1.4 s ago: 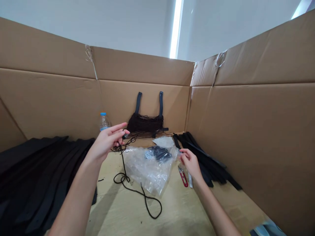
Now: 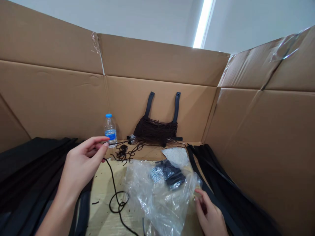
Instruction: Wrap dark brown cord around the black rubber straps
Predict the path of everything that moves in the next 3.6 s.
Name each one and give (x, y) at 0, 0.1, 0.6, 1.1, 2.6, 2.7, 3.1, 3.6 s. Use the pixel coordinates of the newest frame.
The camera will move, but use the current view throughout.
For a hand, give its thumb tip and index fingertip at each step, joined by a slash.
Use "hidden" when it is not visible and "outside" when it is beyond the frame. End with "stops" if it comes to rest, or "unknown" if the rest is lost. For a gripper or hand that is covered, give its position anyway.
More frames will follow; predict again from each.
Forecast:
left hand: (112, 145)/(110, 140) (113, 147)/(112, 142) (135, 123)/(131, 123) (148, 127)/(143, 126) unknown
right hand: (196, 198)/(193, 192) (196, 199)/(193, 192) (185, 145)/(187, 142) (169, 125)/(169, 124) unknown

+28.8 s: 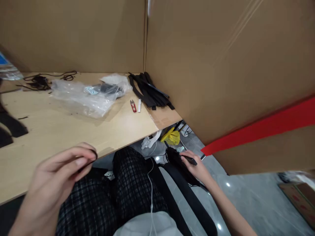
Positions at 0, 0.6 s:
dark brown cord bundle wound on black straps: (181, 165) (203, 214)
left hand: (93, 156)/(92, 159) (92, 164)/(112, 155)
right hand: (181, 157)/(177, 156) (218, 159)/(207, 152)

